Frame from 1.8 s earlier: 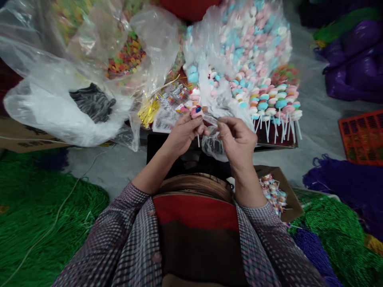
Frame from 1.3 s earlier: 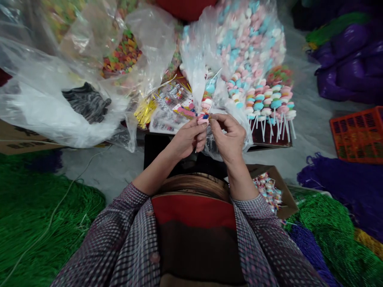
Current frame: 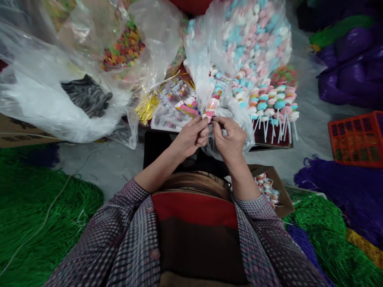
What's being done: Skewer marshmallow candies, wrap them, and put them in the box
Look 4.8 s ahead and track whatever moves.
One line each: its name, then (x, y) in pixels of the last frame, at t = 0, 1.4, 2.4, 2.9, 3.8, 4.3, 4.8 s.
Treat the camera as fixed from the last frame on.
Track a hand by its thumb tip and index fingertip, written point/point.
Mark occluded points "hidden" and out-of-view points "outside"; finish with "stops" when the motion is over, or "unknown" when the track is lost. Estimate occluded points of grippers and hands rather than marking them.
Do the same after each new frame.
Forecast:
wrapped marshmallow skewer: (214, 100) (213, 108) (210, 103) (213, 107) (209, 94) (199, 99) (201, 96)
left hand: (211, 115)/(206, 124) (207, 123)/(205, 124) (211, 118)/(209, 121) (212, 120)/(211, 122) (204, 118)/(208, 119) (205, 124)/(201, 130) (204, 111)/(207, 115)
right hand: (215, 121)/(209, 120) (209, 126)/(206, 129) (220, 123)/(218, 119) (213, 122)/(211, 123) (204, 129)/(202, 128) (211, 129)/(208, 128) (215, 129)/(209, 118)

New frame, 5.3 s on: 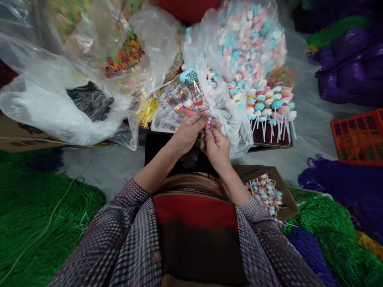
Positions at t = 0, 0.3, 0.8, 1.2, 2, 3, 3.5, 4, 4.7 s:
wrapped marshmallow skewer: (196, 93) (191, 96) (192, 100) (210, 126) (211, 109) (160, 97) (179, 101) (165, 97) (163, 96)
gold twist tie: hidden hidden hidden hidden hidden hidden (192, 83) (189, 81) (180, 90)
left hand: (212, 109)/(214, 119) (208, 109)/(213, 114) (208, 116)/(211, 117) (215, 144)/(211, 154) (200, 122)/(198, 127) (163, 106)/(166, 117) (177, 111)/(176, 122) (166, 107)/(169, 117) (165, 104)/(167, 116)
right hand: (205, 128)/(200, 137) (204, 126)/(200, 138) (199, 131)/(197, 144) (213, 131)/(201, 117) (200, 109)/(207, 107) unknown

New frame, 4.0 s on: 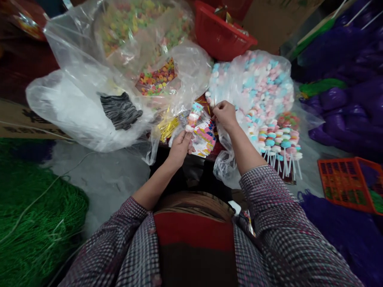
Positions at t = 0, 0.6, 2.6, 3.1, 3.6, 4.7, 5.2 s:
wrapped marshmallow skewer: (193, 119) (190, 118) (219, 124) (217, 126) (212, 164) (266, 237) hidden
gold twist tie: (210, 106) (204, 114) (209, 137) (213, 140) (215, 147) hidden hidden
right hand: (215, 108)/(211, 108) (204, 114)/(205, 117) (214, 136)/(209, 140) (214, 140)/(211, 144) (218, 143)/(215, 147) (268, 226)/(270, 228) (261, 209)/(257, 205)

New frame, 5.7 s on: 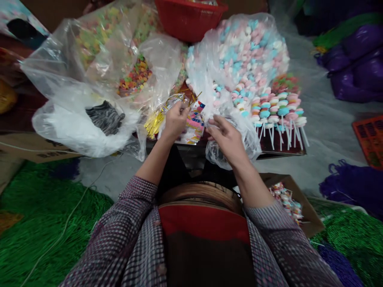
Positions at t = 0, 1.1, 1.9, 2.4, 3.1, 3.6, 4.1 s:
clear printed candy wrapper: (190, 109) (217, 131) (210, 135) (208, 138) (195, 132) (193, 128) (194, 131)
blue and white marshmallow skewer: hidden hidden hidden hidden (283, 110) (273, 112) (231, 131)
left hand: (188, 107)/(186, 111) (207, 121)/(199, 128) (194, 126)/(193, 138) (199, 130)/(194, 138) (197, 131)/(190, 129) (186, 128)/(183, 130) (186, 124)/(182, 130)
right hand: (206, 127)/(208, 116) (231, 126)/(234, 140) (221, 132)/(219, 129) (221, 131)/(218, 143) (275, 121)/(278, 124) (279, 129)/(273, 128) (257, 143)/(251, 141)

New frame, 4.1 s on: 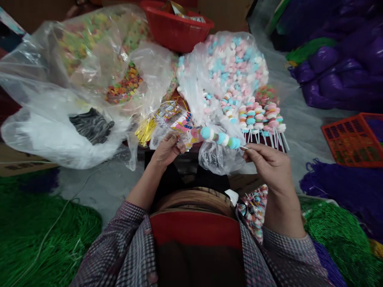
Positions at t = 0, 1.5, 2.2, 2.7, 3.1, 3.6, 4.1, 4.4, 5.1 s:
clear printed candy wrapper: (187, 139) (192, 139) (202, 143) (201, 154) (185, 134) (188, 136) (194, 141) (195, 143) (189, 134)
blue and white marshmallow skewer: (221, 139) (233, 142) (238, 103) (188, 135) (224, 138) (223, 141) (219, 148) (215, 149) (205, 143)
left hand: (179, 132)/(175, 138) (180, 132)/(175, 134) (189, 138)/(186, 139) (197, 140)/(192, 143) (179, 127)/(173, 135) (182, 131)/(174, 136) (182, 133)/(179, 134) (185, 135)/(183, 136) (163, 127)/(183, 115)
right hand: (246, 149)/(240, 148) (261, 154)/(258, 156) (249, 140)/(235, 146) (226, 147)/(215, 153) (243, 152)/(237, 156) (251, 156)/(245, 158) (247, 158)/(244, 158) (243, 158)/(239, 159) (228, 158)/(224, 159)

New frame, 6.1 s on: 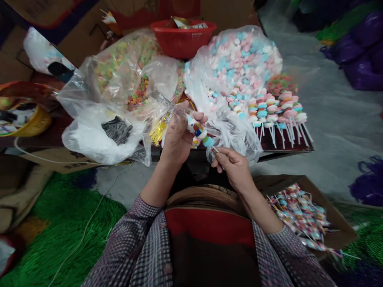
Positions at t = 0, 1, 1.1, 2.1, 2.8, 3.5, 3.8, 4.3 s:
clear printed candy wrapper: (180, 114) (187, 122) (184, 127) (187, 130) (192, 125) (190, 121) (182, 122) (211, 130)
blue and white marshmallow skewer: (198, 130) (194, 131) (192, 134) (188, 131) (194, 124) (191, 122) (184, 124) (210, 131)
left hand: (184, 115)/(189, 111) (201, 127)/(203, 132) (188, 123)/(198, 123) (191, 117)/(198, 111) (209, 141)/(206, 146) (207, 131)/(210, 123) (196, 135)/(201, 144) (209, 142)/(206, 145)
right hand: (215, 153)/(212, 151) (213, 149)/(209, 155) (212, 149)/(210, 154) (205, 151)/(203, 158) (209, 148)/(207, 135) (206, 151)/(202, 145) (205, 149)/(204, 154) (203, 131)/(206, 124)

